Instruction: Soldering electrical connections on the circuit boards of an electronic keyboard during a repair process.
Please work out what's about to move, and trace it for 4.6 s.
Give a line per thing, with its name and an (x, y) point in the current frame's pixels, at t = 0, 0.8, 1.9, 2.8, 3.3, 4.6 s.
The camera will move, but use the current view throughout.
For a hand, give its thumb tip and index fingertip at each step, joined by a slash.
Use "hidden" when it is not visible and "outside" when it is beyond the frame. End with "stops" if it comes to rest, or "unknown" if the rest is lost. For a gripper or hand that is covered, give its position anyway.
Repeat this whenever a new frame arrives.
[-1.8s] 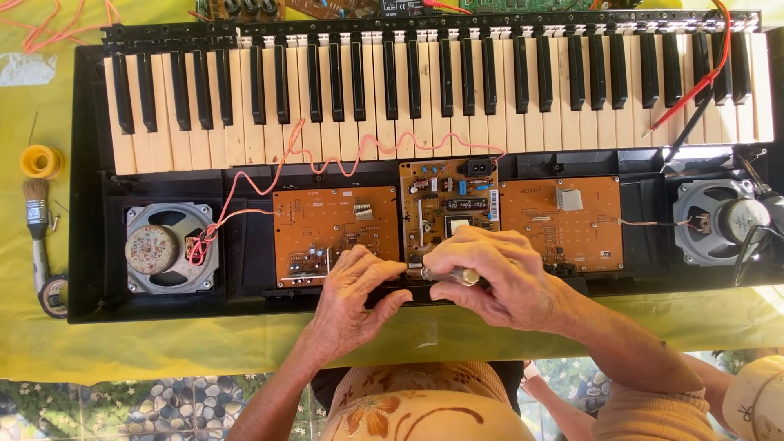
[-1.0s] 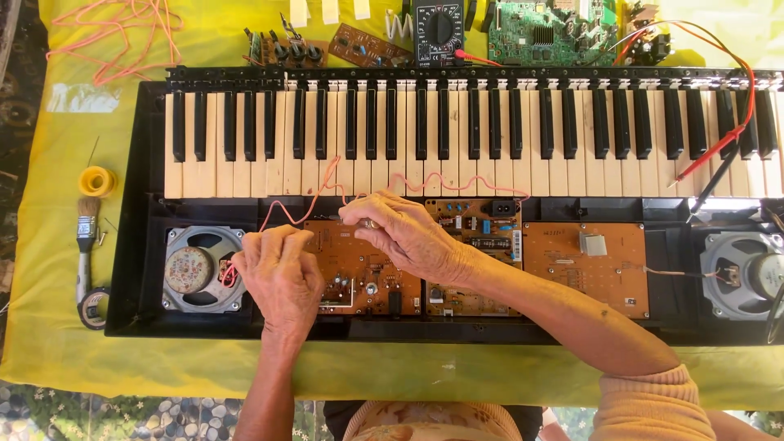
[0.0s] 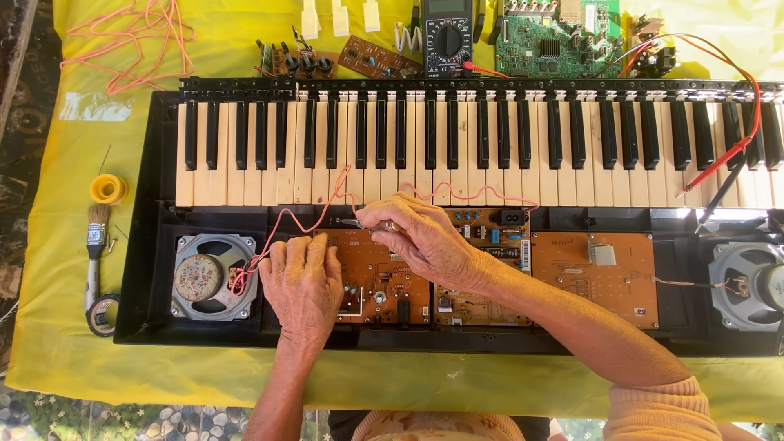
metal tester screwdriver: (382, 225) (431, 266) (462, 252) (429, 264) (399, 285) (300, 290)
left hand: (329, 246)/(324, 237) (366, 261)/(378, 248) (367, 292)/(351, 247) (341, 300)/(339, 280) (335, 303)/(339, 289) (312, 288)/(300, 276)
right hand: (370, 232)/(366, 222) (423, 268)/(419, 265) (375, 282)/(378, 281) (384, 313)/(380, 315) (362, 314)/(364, 312) (368, 310)/(380, 311)

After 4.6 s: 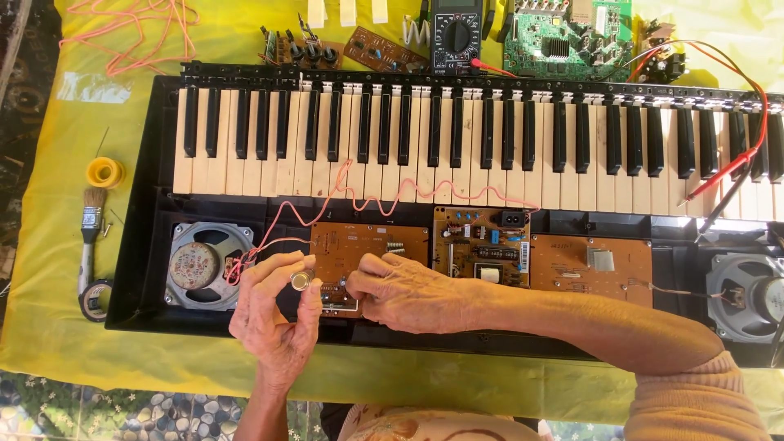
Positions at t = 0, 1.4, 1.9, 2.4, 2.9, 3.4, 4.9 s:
metal tester screwdriver: (301, 281) (286, 287) (285, 284) (283, 285) (295, 293) (382, 330) (391, 332)
left hand: (313, 278)/(302, 266) (296, 287)/(286, 276) (293, 287)/(285, 272) (291, 286)/(285, 273) (307, 298)/(297, 281) (375, 335)/(368, 305) (385, 329)/(395, 312)
right hand: (368, 303)/(380, 305) (381, 309)/(389, 318) (390, 309)/(385, 307) (405, 317)/(374, 297) (386, 303)/(376, 301) (387, 336)/(353, 294) (384, 347)/(371, 320)

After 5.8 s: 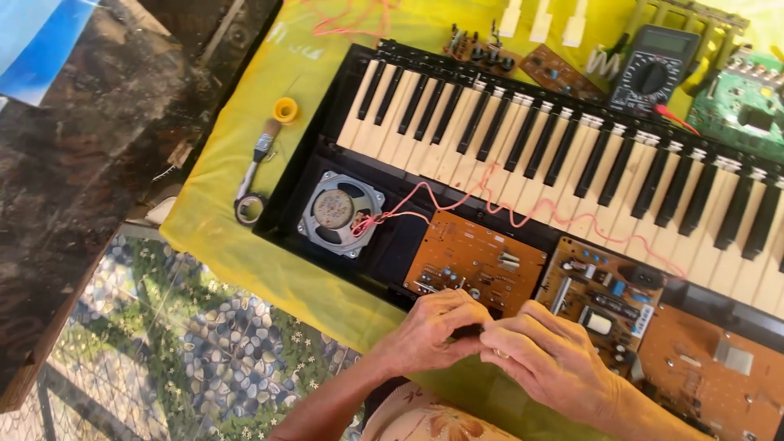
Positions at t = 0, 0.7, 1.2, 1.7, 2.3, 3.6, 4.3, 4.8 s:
metal tester screwdriver: (500, 352) (487, 359) (486, 369) hidden hidden (512, 340) (511, 349) (511, 356)
left hand: (496, 341)/(489, 326) (489, 344)/(488, 333) (491, 342)/(485, 335) (480, 350)/(490, 337) (479, 328)/(490, 328) (500, 338)/(495, 320) (495, 330)/(495, 328) (500, 342)/(498, 326)
right hand: (482, 351)/(487, 336) (478, 363)/(480, 349) (473, 363)/(477, 350) (479, 373)/(468, 348) (500, 356)/(472, 345) (491, 346)/(509, 329) (519, 339)/(502, 350) (501, 364)/(487, 341)

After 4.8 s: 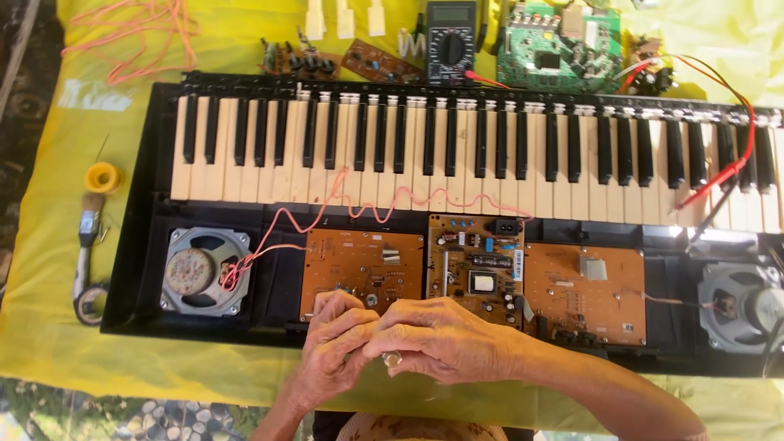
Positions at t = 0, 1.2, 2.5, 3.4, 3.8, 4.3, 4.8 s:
metal tester screwdriver: (392, 356) (546, 186) (516, 213) (607, 210) (600, 210) (607, 187) (539, 212)
loose cluster of black piano keys: (483, 22) (483, 22) (483, 22) outside outside outside (487, 129)
left hand: (384, 344)/(384, 327) (481, 260)/(489, 265) (395, 5)/outside (504, 27)/(472, 4) outside outside (434, 163)/(446, 122)
right hand: (386, 369)/(365, 351) (529, 188)/(527, 196) (497, 224)/(495, 219) (589, 212)/(585, 208) (582, 217)/(581, 216) (596, 192)/(595, 188) (513, 204)/(503, 205)

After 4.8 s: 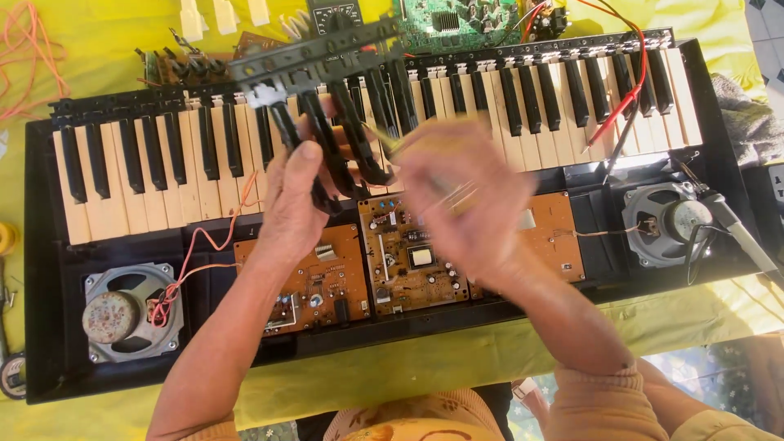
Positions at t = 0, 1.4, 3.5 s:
metal tester screwdriver: (429, 175) (544, 109) (542, 107)
loose cluster of black piano keys: (333, 100) (319, 121) (314, 114)
left hand: (318, 147)/(337, 101) (293, 154)/(319, 117) (277, 151)/(308, 116)
right hand: (401, 172)/(395, 176) (522, 102)/(529, 112) (537, 91)/(532, 91)

